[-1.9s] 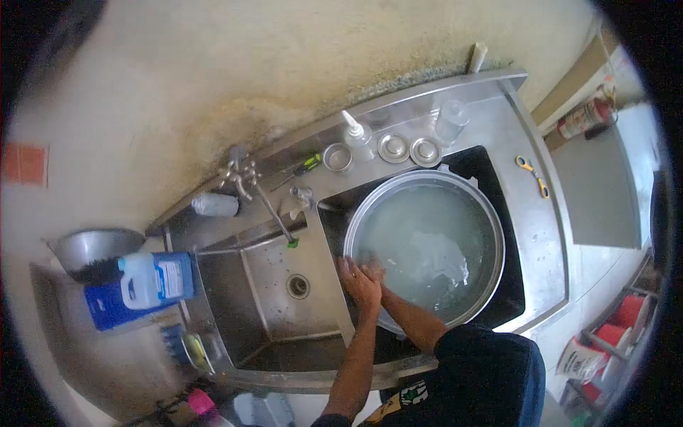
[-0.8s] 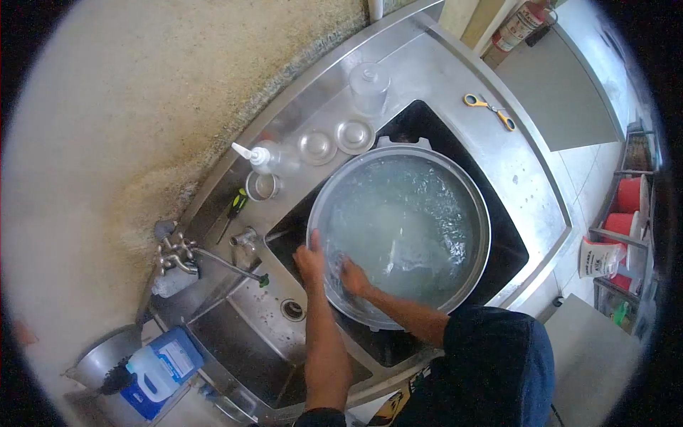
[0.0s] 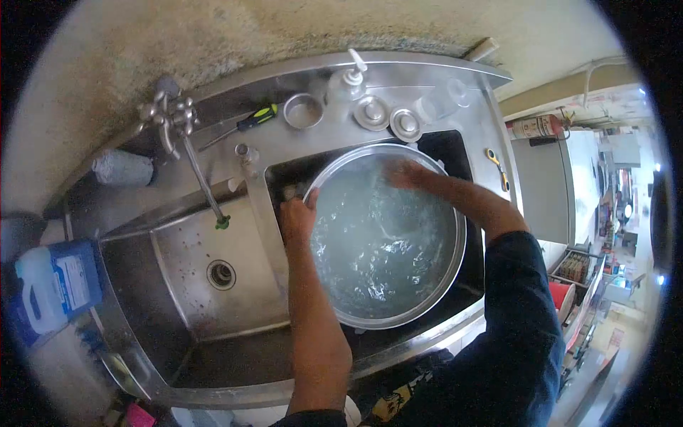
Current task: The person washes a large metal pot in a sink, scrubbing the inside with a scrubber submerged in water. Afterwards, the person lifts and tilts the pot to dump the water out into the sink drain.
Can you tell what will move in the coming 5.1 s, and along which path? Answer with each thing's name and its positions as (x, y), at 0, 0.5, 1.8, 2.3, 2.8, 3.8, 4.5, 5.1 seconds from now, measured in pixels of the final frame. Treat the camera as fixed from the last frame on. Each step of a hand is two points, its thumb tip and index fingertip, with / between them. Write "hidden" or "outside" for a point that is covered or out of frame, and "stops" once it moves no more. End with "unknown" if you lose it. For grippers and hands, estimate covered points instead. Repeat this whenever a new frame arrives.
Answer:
small grey scrubber: (391, 171) (435, 193) (450, 259) (461, 233) (431, 163) (342, 297) (401, 181) (458, 174)
right hand: (391, 180)/(383, 173) (444, 213)/(437, 204) (452, 273)/(446, 260) (456, 243)/(459, 231) (432, 179)/(426, 167) (338, 306)/(339, 302) (399, 171)/(400, 172) (453, 170)/(463, 174)

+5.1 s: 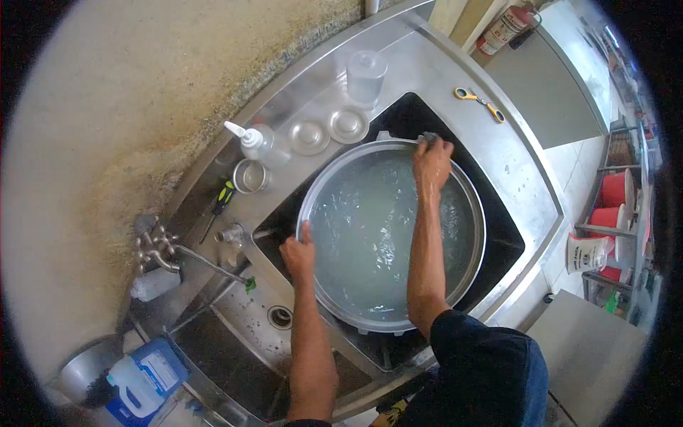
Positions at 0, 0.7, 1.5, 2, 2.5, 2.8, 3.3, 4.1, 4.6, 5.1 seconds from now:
small grey scrubber: (429, 140) (324, 261) hidden hidden hidden hidden hidden hidden hidden hidden
right hand: (421, 140)/(435, 137) (326, 269)/(329, 255) (368, 217)/(373, 206) (348, 263)/(345, 251) (341, 209)/(346, 199) (332, 252)/(331, 240) (383, 226)/(385, 212) (398, 231)/(392, 222) (370, 255)/(365, 247) (433, 225)/(431, 218)

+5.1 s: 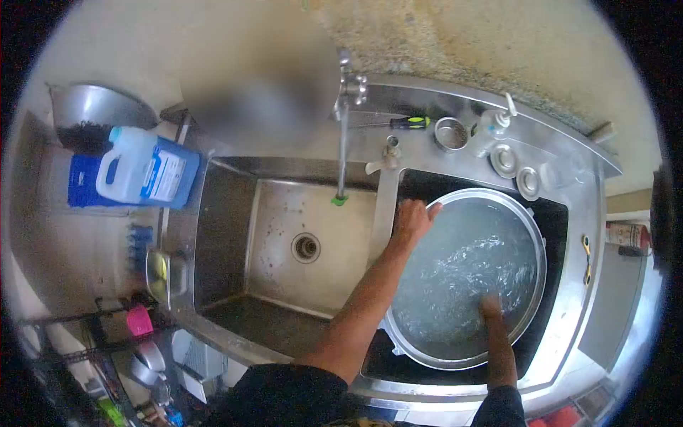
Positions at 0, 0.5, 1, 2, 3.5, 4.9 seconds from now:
right hand: (477, 304)/(479, 298) (424, 236)/(429, 230) (443, 308)/(442, 303) (454, 314)/(451, 310) (498, 269)/(501, 260) (477, 214)/(480, 216)

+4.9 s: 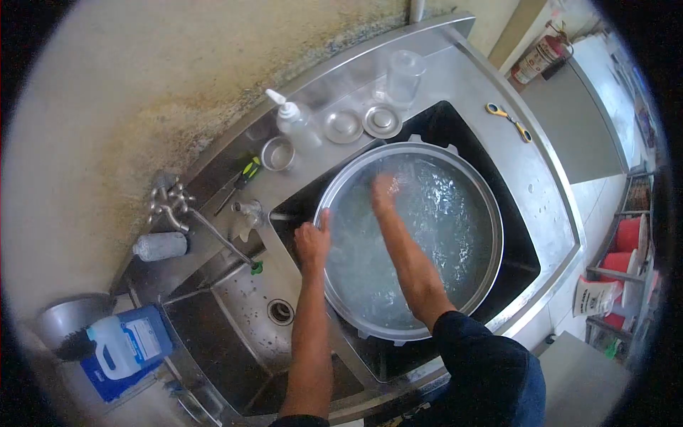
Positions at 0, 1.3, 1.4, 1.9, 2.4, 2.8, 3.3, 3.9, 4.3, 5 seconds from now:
small grey scrubber: hidden (422, 308) (448, 287) (383, 165) (418, 173) (466, 259) hidden hidden hidden hidden
right hand: (376, 179)/(382, 178) (421, 311)/(421, 304) (448, 294)/(448, 286) (403, 177)/(399, 174) (435, 185)/(417, 179) (470, 273)/(466, 264) (456, 265)/(459, 260) (389, 257)/(391, 252) (431, 281)/(431, 276) (377, 279)/(376, 273)

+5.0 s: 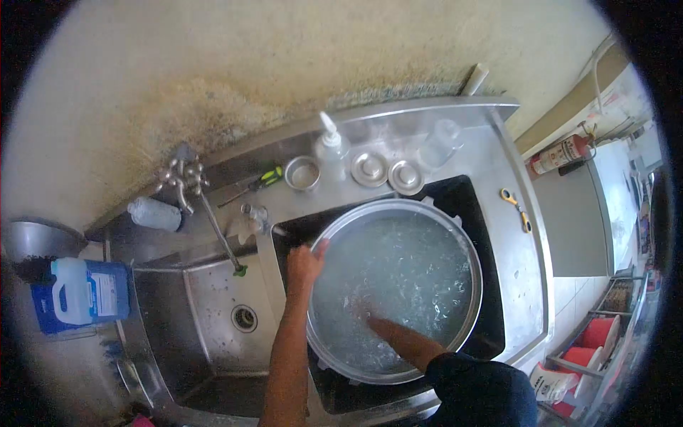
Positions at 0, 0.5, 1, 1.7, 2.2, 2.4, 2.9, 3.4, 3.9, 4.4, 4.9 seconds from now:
small grey scrubber: hidden hidden hidden hidden hidden hidden hidden hidden (398, 349) (436, 235) hidden
right hand: (348, 317)/(348, 311) (401, 305)/(404, 302) (340, 298)/(341, 293) (369, 287)/(370, 283) (414, 289)/(417, 286) (415, 309)/(418, 306) (417, 287)/(420, 287) (342, 284)/(344, 277) (394, 361)/(396, 352) (440, 255)/(438, 250) (425, 285)/(425, 278)

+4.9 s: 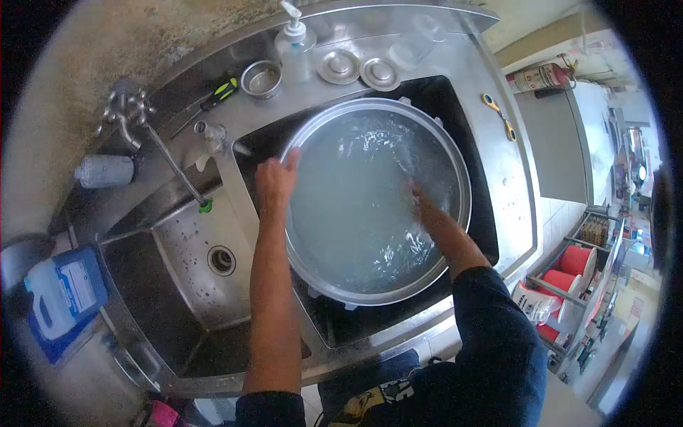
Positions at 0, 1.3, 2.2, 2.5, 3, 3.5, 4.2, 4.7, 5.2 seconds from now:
left hand: (299, 149)/(278, 170) (300, 150)/(277, 170) (300, 151)/(278, 171) (298, 151)/(278, 171) (298, 150)/(278, 170) (296, 150)/(277, 171) (298, 150)/(278, 169) (299, 150)/(276, 168) (313, 252)/(293, 231)
right hand: (406, 195)/(406, 187) (388, 226)/(389, 222) (349, 232)/(348, 224) (395, 227)/(395, 222) (400, 223)/(402, 217) unknown

